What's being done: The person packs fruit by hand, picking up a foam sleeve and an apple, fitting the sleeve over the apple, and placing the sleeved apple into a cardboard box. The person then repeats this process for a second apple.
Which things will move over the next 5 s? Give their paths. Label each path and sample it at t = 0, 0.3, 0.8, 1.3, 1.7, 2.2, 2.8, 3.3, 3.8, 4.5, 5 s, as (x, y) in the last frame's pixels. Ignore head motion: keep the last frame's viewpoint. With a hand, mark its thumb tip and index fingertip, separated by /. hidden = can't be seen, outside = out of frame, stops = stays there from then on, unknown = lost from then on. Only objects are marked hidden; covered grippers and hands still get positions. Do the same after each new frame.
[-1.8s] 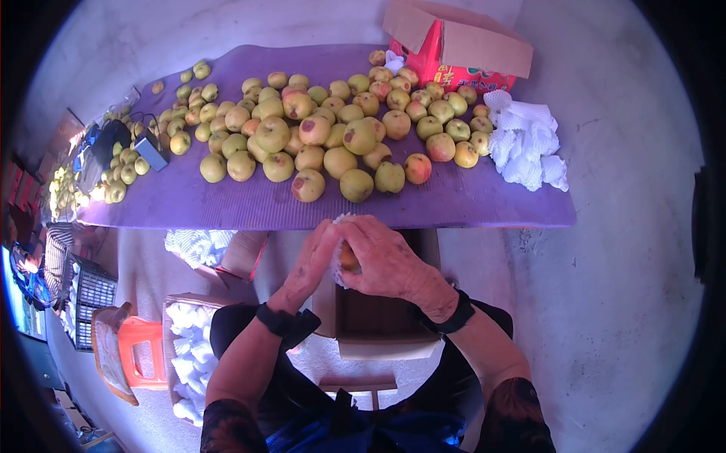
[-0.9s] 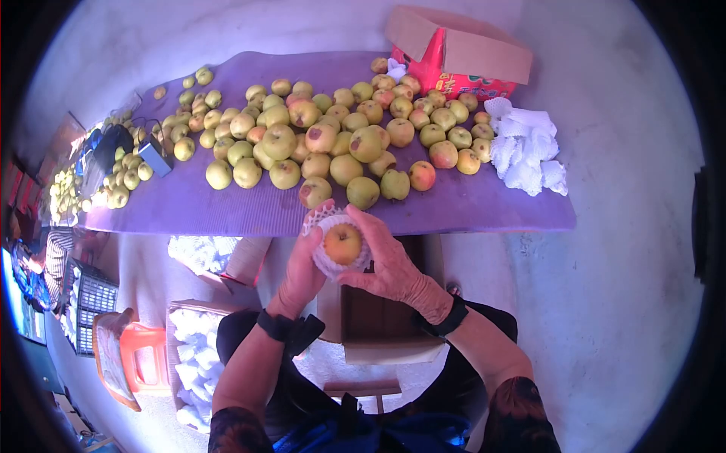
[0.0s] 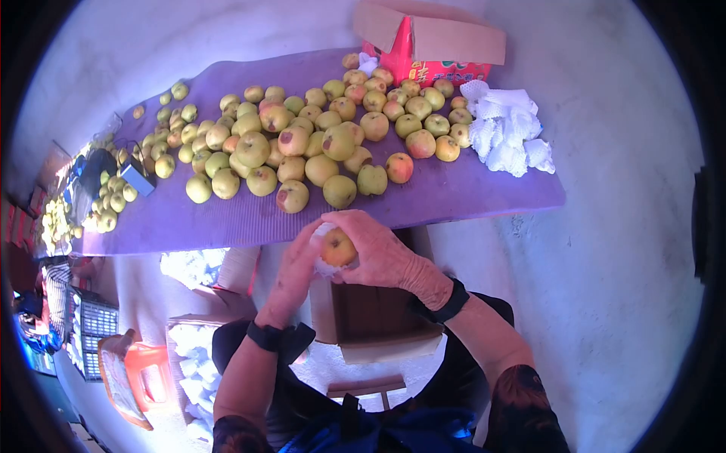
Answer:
yellow-orange apple: (337, 247) (313, 236) (312, 238) (315, 241) (310, 241) (319, 248) (317, 252) (316, 269) (351, 284) hidden hidden
white foam net sleeve: (324, 251) (325, 234) (319, 228) (328, 230) (321, 231) (319, 246) (318, 250) (316, 267) (346, 285) hidden hidden
left hand: (317, 237)/(325, 219) (299, 230)/(308, 215) (302, 232)/(302, 211) (306, 233)/(313, 216) (301, 233)/(310, 216) (312, 239)/(315, 214) (279, 221)/(319, 212) (306, 249)/(318, 235) (273, 258)/(285, 246) (249, 255)/(258, 256) (266, 251)/(277, 249)
right hand: (338, 274)/(328, 215) (332, 274)/(339, 194) (340, 232)/(350, 200) (355, 221)/(352, 207) (356, 221)/(353, 209) (319, 280)/(319, 219) (314, 274)/(312, 223) (318, 299)/(317, 229) (353, 301)/(354, 262) (359, 256)/(361, 241) (345, 256)/(350, 243)

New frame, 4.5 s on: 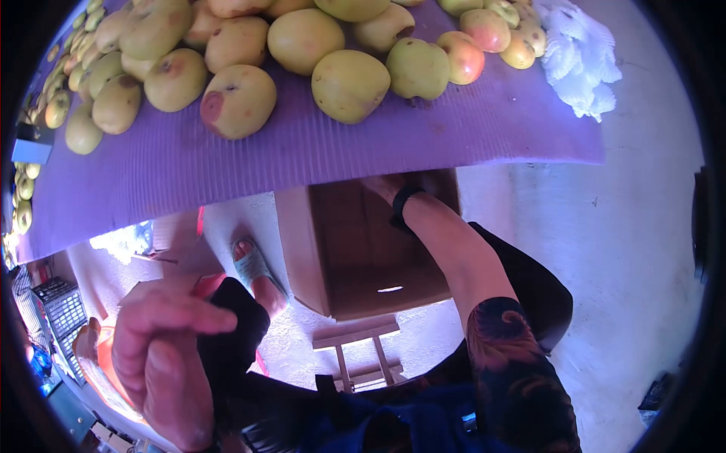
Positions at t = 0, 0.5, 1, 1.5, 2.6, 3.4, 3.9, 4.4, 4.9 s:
open brown cardboard box: (372, 247) (372, 247) (372, 247) (372, 247) (354, 244) (361, 250) stops
left hand: (154, 351)/(177, 306) (187, 334)/(213, 286) (232, 330)/(252, 275) (202, 312)/(218, 284) (135, 236)/(161, 204) (127, 195)/(141, 165) (124, 196)/(136, 168) (133, 193)/(148, 170) (178, 188)/(195, 166)
right hand: (345, 174)/(349, 152) (323, 171)/(329, 151) (317, 196)/(322, 178) (318, 187)/(322, 168) (282, 287)/(292, 240) (321, 324)/(315, 293) (346, 324)/(344, 293) (487, 193)/(498, 151) (548, 76)/(558, 61)

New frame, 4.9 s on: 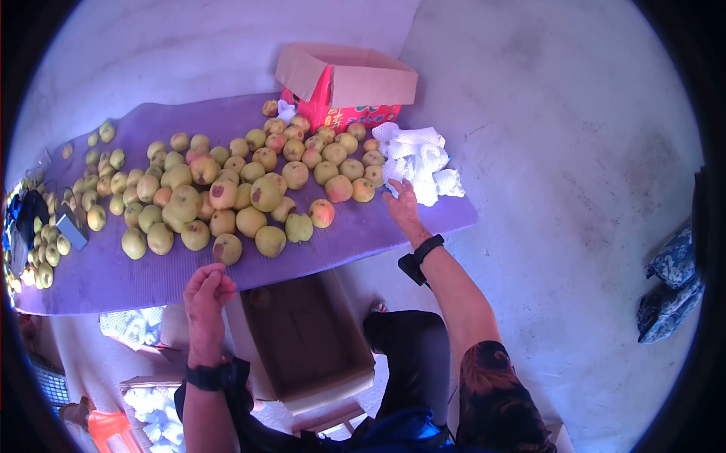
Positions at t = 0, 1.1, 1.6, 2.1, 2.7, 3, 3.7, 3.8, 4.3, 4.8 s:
white foam net sleeve: (449, 182) (449, 182) (449, 182) (453, 187) (324, 299) (292, 311) (273, 322) (280, 333) (263, 337) (257, 319)
left hand: (214, 271)/(219, 266) (244, 275)/(250, 271) (236, 268)/(241, 265) (261, 269)/(266, 266) (313, 308)/(299, 287) (279, 318)/(277, 295) (259, 309)/(254, 303) (270, 320)/(265, 312) (250, 325)/(246, 318) (244, 308)/(235, 305)
right hand: (384, 195)/(392, 181) (429, 216)/(441, 205) (457, 215)/(463, 206) (443, 202)/(452, 201) (338, 301)/(333, 293) (304, 302)/(294, 292) (288, 318)/(289, 310) (291, 323)/(293, 314) (276, 267)/(280, 241) (266, 255)/(270, 223)

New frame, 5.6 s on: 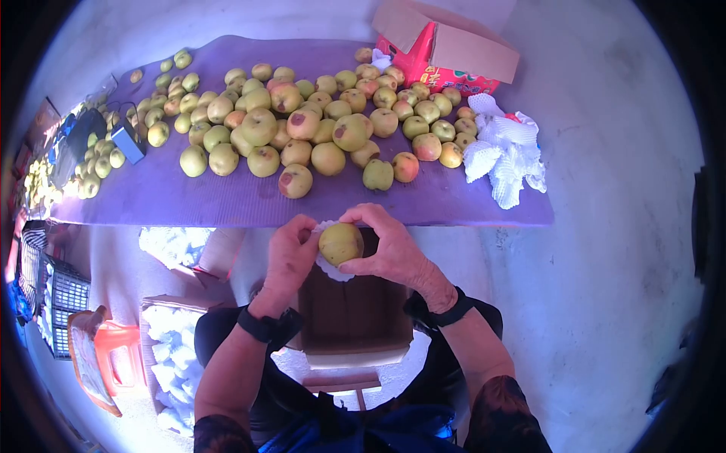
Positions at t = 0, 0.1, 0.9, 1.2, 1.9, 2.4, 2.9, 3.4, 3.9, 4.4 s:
yellow-green apple: (341, 243) (344, 242) (337, 252) (334, 242) (332, 245) (325, 236) (339, 231) (349, 223) (335, 240) (331, 227)
white foam net sleeve: (328, 255) (328, 251) (329, 255) (333, 245) (333, 246) (325, 237) (337, 238) (337, 236) (332, 246) (331, 229)
left hand: (319, 236)/(315, 229) (324, 229)/(321, 229) (346, 257)/(326, 225) (336, 247)/(327, 218) (335, 249)/(329, 219) (321, 232)/(327, 213) (326, 219)/(338, 223) (303, 213)/(318, 209) (329, 240)/(334, 224) (325, 230)/(317, 197)
right hand: (345, 267)/(347, 219) (348, 266)/(349, 220) (345, 274)/(338, 237) (353, 251)/(350, 212) (361, 230)/(353, 224) (341, 253)/(345, 201) (334, 268)/(332, 203) (345, 262)/(342, 192) (341, 273)/(327, 209) (330, 258)/(345, 190)

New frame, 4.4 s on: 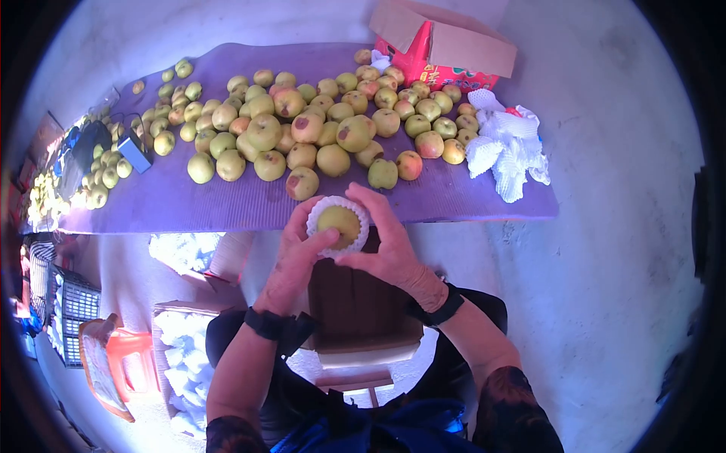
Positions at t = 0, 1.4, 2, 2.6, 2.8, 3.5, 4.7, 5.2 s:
yellow-green apple: (338, 226) (347, 237) (355, 240) (355, 244) (357, 244) hidden (359, 252) (360, 258)
white foam net sleeve: (338, 228) (348, 225) (357, 230) (357, 234) (358, 236) (359, 238) (363, 249) (356, 254)
left hand: (332, 229)/(324, 198) (342, 256)/(346, 218) (347, 261)/(359, 225) (349, 260)/(361, 230) (350, 262)/(364, 230) unknown
right hand: (339, 256)/(351, 190) (363, 235)/(365, 218) (371, 228)/(367, 201) (372, 229)/(374, 218) (374, 231)/(376, 220) (374, 235)/(378, 226) (378, 251)/(382, 234) (373, 246)/(383, 241)

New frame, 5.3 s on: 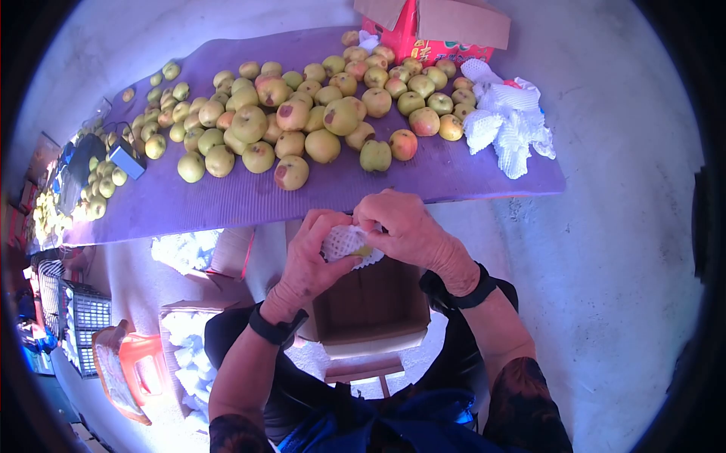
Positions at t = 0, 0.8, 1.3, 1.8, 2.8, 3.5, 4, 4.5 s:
yellow-green apple: (353, 248) (332, 228) (319, 222) (331, 232) (333, 239) (332, 244) hidden hidden
white foam net sleeve: (348, 246) (334, 223) (328, 223) (335, 238) (338, 242) (339, 247) (341, 209) (335, 225)
left hand: (352, 261)/(346, 221) (334, 232)/(318, 207) (315, 216)/(312, 197) (329, 231)/(327, 209) (321, 223)/(330, 215) (323, 242)/(324, 215) (325, 244)/(322, 215) (356, 236)/(329, 190)
right hand: (366, 233)/(374, 225) (349, 243)/(355, 219) (364, 221)/(356, 185) (358, 260)/(340, 199) (340, 270)/(329, 195) (344, 274)/(326, 203) (348, 234)/(363, 167) (346, 263)/(346, 191)

